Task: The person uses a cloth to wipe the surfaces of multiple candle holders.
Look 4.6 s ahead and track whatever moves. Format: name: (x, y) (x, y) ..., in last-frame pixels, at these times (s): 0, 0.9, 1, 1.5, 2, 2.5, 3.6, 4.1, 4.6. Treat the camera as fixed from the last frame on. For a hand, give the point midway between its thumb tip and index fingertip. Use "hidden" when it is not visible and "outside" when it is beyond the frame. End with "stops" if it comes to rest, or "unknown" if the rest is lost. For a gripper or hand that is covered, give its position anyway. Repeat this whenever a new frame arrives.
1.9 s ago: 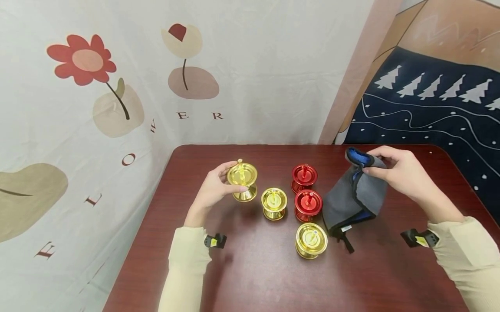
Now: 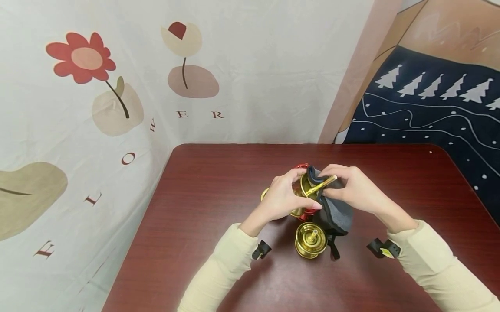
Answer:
gray and blue cloth: (333, 206) (336, 202) (336, 202) (333, 206) (334, 206) (343, 199) (336, 207) (336, 201) (334, 200)
left hand: (308, 188) (307, 184) (307, 183) (302, 183) (302, 182) (301, 181) (302, 178) (304, 180) (300, 176)
right hand: (312, 188) (320, 178) (318, 180) (312, 185) (311, 186) (328, 174) (315, 187) (318, 175) (316, 178)

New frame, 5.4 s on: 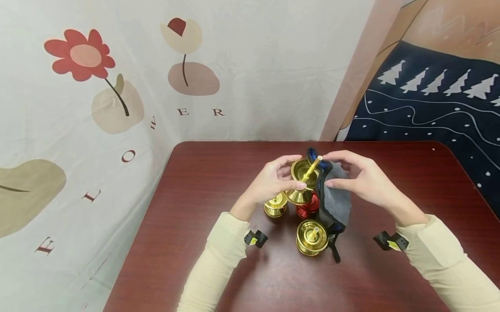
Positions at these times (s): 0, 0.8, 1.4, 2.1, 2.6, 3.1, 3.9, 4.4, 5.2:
gold candle holder: (302, 179) (304, 182) (302, 176) (304, 177) (298, 169) (302, 171) (307, 168) stops
left hand: (297, 172) (300, 175) (300, 171) (296, 168) (287, 157) (289, 153) (296, 167) (299, 173) (299, 175)

